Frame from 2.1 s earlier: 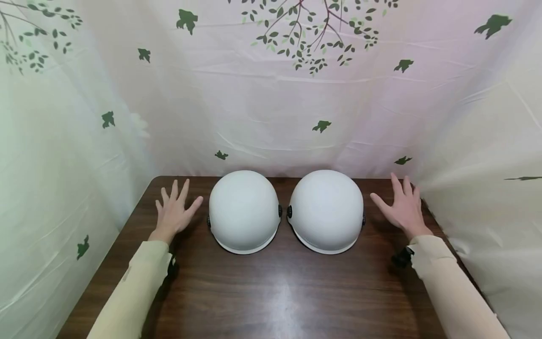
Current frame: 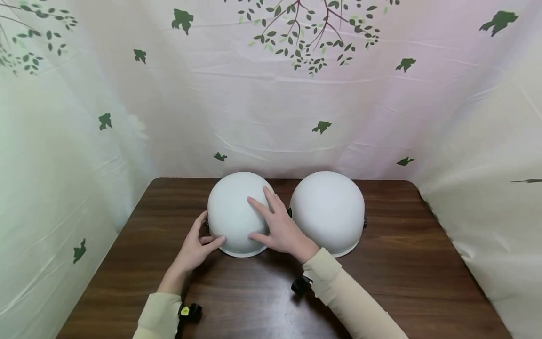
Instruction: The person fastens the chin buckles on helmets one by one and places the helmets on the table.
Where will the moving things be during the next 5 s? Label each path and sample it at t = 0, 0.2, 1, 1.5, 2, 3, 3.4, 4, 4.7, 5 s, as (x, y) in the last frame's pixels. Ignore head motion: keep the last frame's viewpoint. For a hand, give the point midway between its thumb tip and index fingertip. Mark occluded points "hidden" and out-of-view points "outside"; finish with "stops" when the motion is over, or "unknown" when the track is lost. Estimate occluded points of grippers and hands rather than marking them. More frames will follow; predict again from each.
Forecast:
left hand: (217, 224) (218, 225) (214, 216) (215, 214) (216, 214) (215, 209) (214, 206) (214, 205) (220, 202) (222, 202)
right hand: (252, 219) (252, 219) (255, 219) (260, 217) (263, 213) (262, 217) (261, 217) (262, 217) stops

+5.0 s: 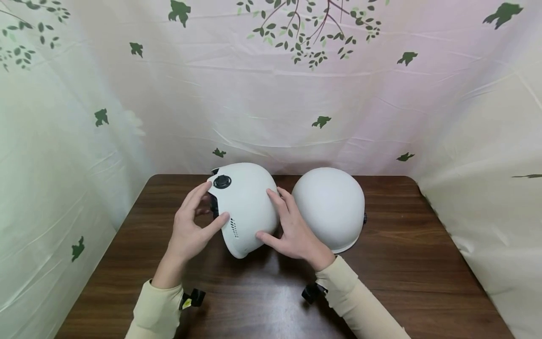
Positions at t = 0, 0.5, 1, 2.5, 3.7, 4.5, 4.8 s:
left hand: (221, 199) (227, 201) (235, 203) (250, 209) (260, 215) (218, 210) (208, 211)
right hand: (266, 214) (265, 215) (263, 218) (265, 214) (268, 210) (277, 211) (281, 211)

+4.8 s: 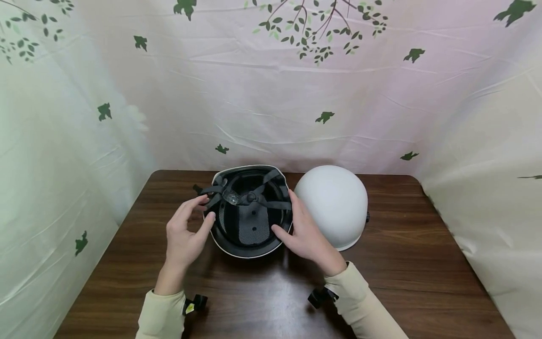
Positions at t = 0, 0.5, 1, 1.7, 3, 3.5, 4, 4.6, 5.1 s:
left hand: (212, 207) (211, 211) (211, 210) (213, 210) (212, 207) (209, 198) (215, 193) (208, 189) (209, 183)
right hand: (284, 208) (285, 202) (266, 182) (236, 181) (232, 185) (238, 188) (240, 191) (246, 198) (247, 198)

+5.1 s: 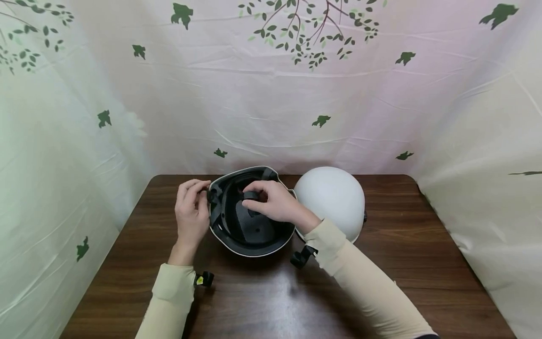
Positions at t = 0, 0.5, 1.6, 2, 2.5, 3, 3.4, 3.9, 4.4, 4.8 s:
left hand: (208, 186) (226, 190) (241, 195) (242, 196) (244, 199) stops
right hand: (246, 200) (249, 200) (252, 200) (253, 200) (254, 200) (255, 196) (258, 201) (254, 192) stops

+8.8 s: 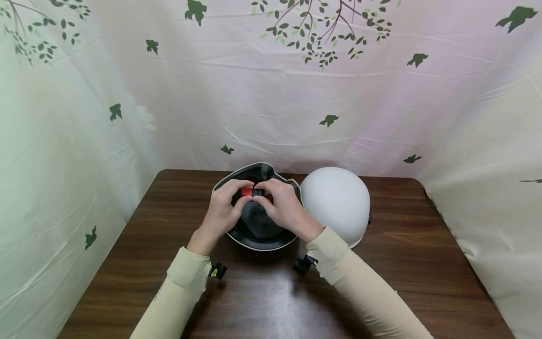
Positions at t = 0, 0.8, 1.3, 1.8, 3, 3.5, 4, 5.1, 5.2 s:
left hand: (256, 192) (253, 192) (256, 193) (252, 193) (255, 192) (248, 205) (241, 195) (224, 213) (223, 213)
right hand: (257, 194) (259, 196) (258, 196) (260, 195) (261, 194) (277, 196) (291, 197) (300, 201) (299, 202)

